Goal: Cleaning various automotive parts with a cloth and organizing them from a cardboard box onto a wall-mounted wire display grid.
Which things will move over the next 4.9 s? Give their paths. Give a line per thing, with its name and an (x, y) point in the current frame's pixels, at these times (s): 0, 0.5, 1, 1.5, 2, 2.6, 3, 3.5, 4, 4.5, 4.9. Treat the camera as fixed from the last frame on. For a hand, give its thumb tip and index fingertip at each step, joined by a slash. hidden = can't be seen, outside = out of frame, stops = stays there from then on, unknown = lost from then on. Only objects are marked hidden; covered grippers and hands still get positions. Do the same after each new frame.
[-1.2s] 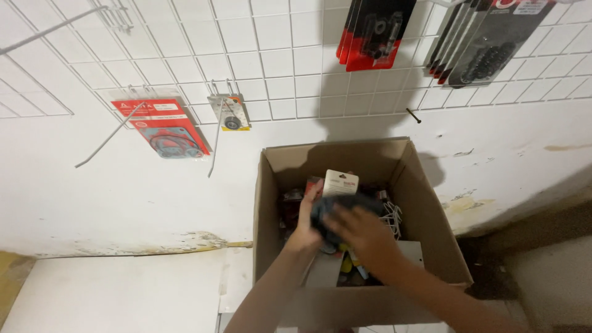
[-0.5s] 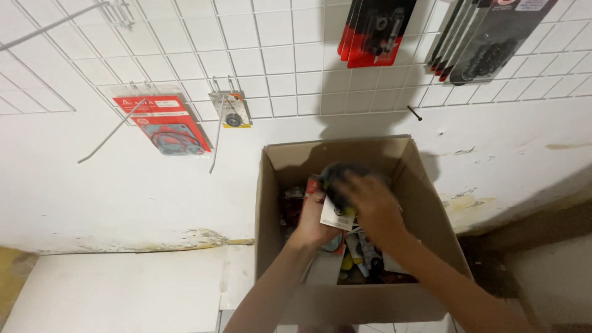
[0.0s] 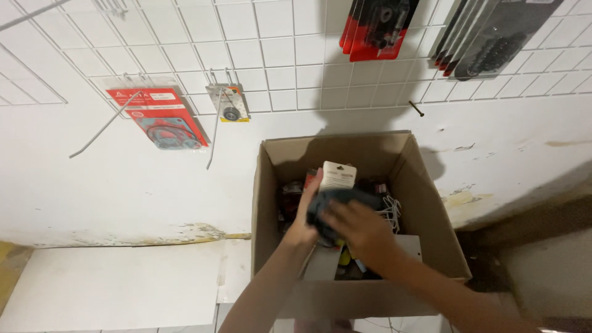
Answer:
dark gray and yellow cloth: (339, 209) (339, 211) (354, 182) (344, 177) (337, 202) (343, 187) (333, 207) (370, 212) (354, 190) (357, 191) (356, 196)
small white carded part package: (337, 185) (336, 186) (337, 199) (338, 201) (335, 178) (335, 193) (341, 180) (343, 182) (352, 191) (353, 179) (357, 181)
left hand: (317, 173)/(338, 176) (311, 164)/(336, 176) (324, 174)/(342, 175) (327, 186)/(339, 185) (319, 172)/(328, 184) (321, 179)/(334, 175) (315, 188)/(332, 190) (350, 193)/(326, 155) (358, 216)/(349, 181) (357, 219)/(359, 201) (361, 221)/(359, 207)
right hand: (345, 220)/(325, 211) (345, 223)/(331, 212) (375, 198)/(352, 177) (356, 193)/(337, 173) (345, 220)/(323, 204) (355, 205)/(336, 183) (337, 235)/(335, 192) (364, 213)/(372, 208) (377, 198)/(357, 182) (360, 218)/(344, 190) (367, 217)/(340, 189)

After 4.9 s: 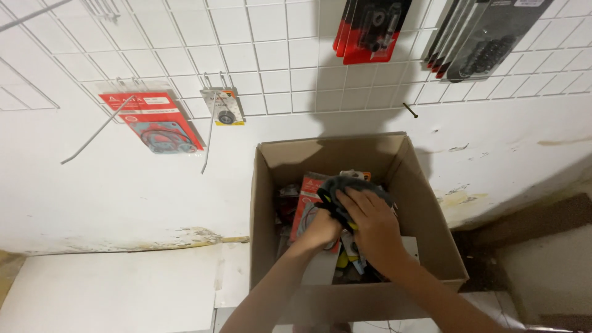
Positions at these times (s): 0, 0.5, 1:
dark gray and yellow cloth: (352, 196) (351, 185) (358, 181)
small white carded part package: (352, 181) (351, 190) (348, 201)
left hand: (357, 222)/(355, 207) (355, 225)/(356, 222) (356, 207)/(341, 168)
right hand: (363, 217)/(336, 190) (372, 203)/(348, 175) (383, 203)/(361, 170)

